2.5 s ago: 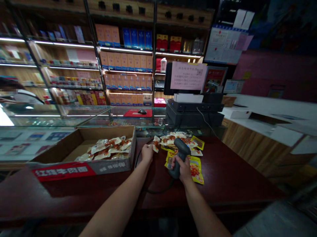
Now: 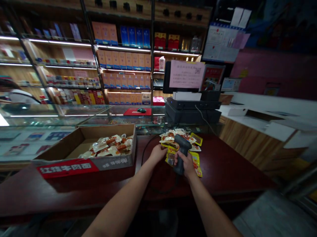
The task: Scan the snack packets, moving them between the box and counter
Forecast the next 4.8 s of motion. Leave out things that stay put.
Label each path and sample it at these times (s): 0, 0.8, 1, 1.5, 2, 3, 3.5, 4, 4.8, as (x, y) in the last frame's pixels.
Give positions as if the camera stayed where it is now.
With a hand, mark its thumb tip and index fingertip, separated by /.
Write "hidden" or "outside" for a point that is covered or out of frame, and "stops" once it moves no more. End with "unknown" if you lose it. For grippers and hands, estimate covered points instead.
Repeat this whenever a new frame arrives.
gray handheld barcode scanner: (182, 151) (184, 154) (179, 158) (177, 159) (171, 153) (155, 142) (185, 146) (183, 146) (180, 147)
yellow snack packet with clear window: (171, 156) (159, 139) (156, 140) (154, 140) (151, 134) (100, 143) stops
white and orange snack packet: hidden hidden hidden hidden hidden hidden (168, 135) (166, 135) (153, 134)
left hand: (167, 149)/(165, 150) (154, 141)/(152, 142) (152, 141)/(151, 142) (150, 141)/(149, 140) (146, 136)/(145, 136) (131, 132)/(129, 130) (168, 134)/(167, 139) (163, 136)/(161, 137) (147, 136)/(145, 138)
right hand: (177, 151)/(177, 153) (179, 155)/(179, 153) (176, 158)/(174, 155) (174, 159)/(173, 158) (168, 153)/(166, 151) (150, 145)/(151, 143) (179, 145)/(180, 147) (178, 145)/(180, 148) (175, 147)/(175, 148)

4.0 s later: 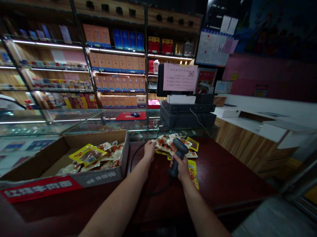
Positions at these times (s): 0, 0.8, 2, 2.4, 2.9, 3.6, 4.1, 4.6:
gray handheld barcode scanner: (178, 154) (175, 156) (129, 153) (135, 154) (174, 152) (175, 153) (173, 154) (172, 154)
white and orange snack packet: (160, 142) (146, 141) (90, 142) hidden hidden hidden hidden hidden
white and orange snack packet: hidden hidden hidden hidden (160, 143) (155, 142) (147, 141) (147, 140)
left hand: (157, 142)/(155, 144) (139, 143)/(137, 146) (83, 146)/(82, 148) (91, 146)/(77, 141) (156, 142)/(155, 145) (153, 143)/(151, 142) (143, 144)/(141, 142) (144, 144)/(141, 143)
right hand: (173, 153)/(175, 155) (169, 156)/(169, 156) (123, 158)/(126, 156) (129, 158)/(131, 156) (168, 152)/(169, 155) (171, 151)/(172, 152) (167, 153)/(169, 155) (166, 154)/(168, 155)

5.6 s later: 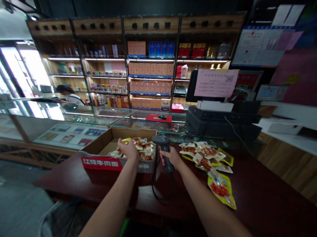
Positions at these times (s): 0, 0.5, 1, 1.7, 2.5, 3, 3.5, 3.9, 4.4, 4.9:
gray handheld barcode scanner: (165, 150) (197, 155) (209, 159) (204, 159) (199, 163) (190, 156) (165, 149) (178, 152) (212, 161) (210, 160)
white and orange snack packet: hidden hidden (193, 146) (179, 146) (179, 146) (172, 136) (142, 141) hidden hidden hidden
white and orange snack packet: hidden hidden hidden hidden hidden hidden hidden hidden (189, 150) (182, 144)
left hand: (132, 139)/(123, 137) (173, 140)/(171, 141) (194, 142)/(193, 143) (175, 146)/(172, 145) (176, 147)/(174, 146) (167, 138)/(166, 138) (136, 137)/(129, 134) (155, 138)/(152, 133) (190, 151)/(190, 156) (175, 145)/(173, 148)
right hand: (160, 151)/(160, 149) (191, 153)/(192, 155) (204, 157)/(204, 161) (199, 160)/(198, 164) (194, 163)/(193, 160) (185, 157)/(183, 154) (160, 151)/(158, 149) (174, 153)/(174, 156) (206, 159)/(206, 163) (204, 160)/(204, 165)

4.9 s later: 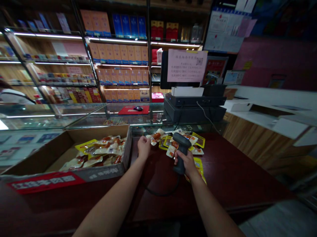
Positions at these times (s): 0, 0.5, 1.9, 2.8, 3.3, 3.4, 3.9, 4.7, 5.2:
gray handheld barcode scanner: (182, 149) (179, 152) (151, 144) (170, 148) (180, 151) (179, 151) (178, 152) (178, 152) (170, 149)
white and orange snack packet: (156, 137) (152, 137) (119, 131) hidden hidden hidden hidden hidden hidden
white and orange snack packet: hidden hidden hidden (154, 143) (155, 142) (155, 142) (152, 138) (152, 137) (148, 132)
left hand: (149, 140)/(148, 143) (142, 140)/(141, 143) (111, 135)/(111, 138) (149, 141)/(147, 141) (151, 144)/(145, 140) (151, 145)/(146, 142) (145, 140)/(144, 142) (144, 140)/(143, 142) (140, 136)/(140, 137)
right hand: (176, 151)/(177, 155) (174, 152)/(174, 156) (145, 147)/(145, 144) (165, 149)/(166, 150) (174, 151)/(175, 155) (174, 151)/(175, 155) (173, 152)/(174, 155) (173, 152)/(174, 155) (165, 150)/(167, 151)

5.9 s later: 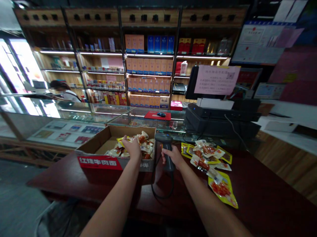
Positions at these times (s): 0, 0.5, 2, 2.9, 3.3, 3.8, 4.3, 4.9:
gray handheld barcode scanner: (167, 149) (195, 155) (203, 163) (181, 153) (166, 150) (191, 156) (202, 161) (201, 162)
yellow snack packet with clear window: (187, 149) (187, 149) (181, 139) (156, 128) (144, 139) (149, 142) stops
yellow snack packet with clear window: hidden hidden (191, 150) (191, 150) (191, 150) (191, 150) (183, 144) (177, 141)
left hand: (135, 137)/(127, 135) (173, 145)/(172, 143) (178, 145)/(177, 146) (153, 132)/(151, 134) (135, 136)/(132, 132) (172, 145)/(171, 142) unknown
right hand: (162, 149)/(162, 147) (190, 153)/(190, 154) (198, 161)/(199, 163) (176, 152)/(176, 152) (161, 152)/(161, 150) (186, 155)/(186, 154) (198, 160)/(198, 161) (196, 160)/(197, 161)

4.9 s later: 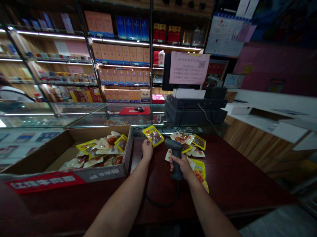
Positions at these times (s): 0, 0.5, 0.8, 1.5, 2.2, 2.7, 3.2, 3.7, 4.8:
gray handheld barcode scanner: (176, 155) (175, 156) (175, 156) (154, 149) (145, 153) (179, 158) (180, 158) (177, 159) (152, 152)
yellow snack packet with clear window: (154, 136) (152, 135) (151, 135) (127, 128) (122, 141) (122, 141) (122, 141) (122, 141) hidden
white and orange snack packet: (170, 155) (170, 155) (170, 155) (170, 155) (170, 155) (170, 156) (158, 145) (151, 141) (110, 129)
left hand: (153, 141)/(152, 143) (151, 140)/(151, 140) (151, 140)/(150, 141) (122, 133)/(120, 134) (102, 128)/(101, 127) (166, 153)/(164, 152) (151, 146)/(148, 149) (144, 144)/(142, 148) (108, 136)/(107, 141)
right hand: (171, 155)/(172, 155) (170, 156)/(171, 156) (170, 156)/(172, 157) (149, 149)/(149, 146) (138, 154)/(141, 151) (173, 158)/(173, 159) (175, 159)/(175, 162) (171, 158)/(174, 160) (145, 152)/(147, 148)

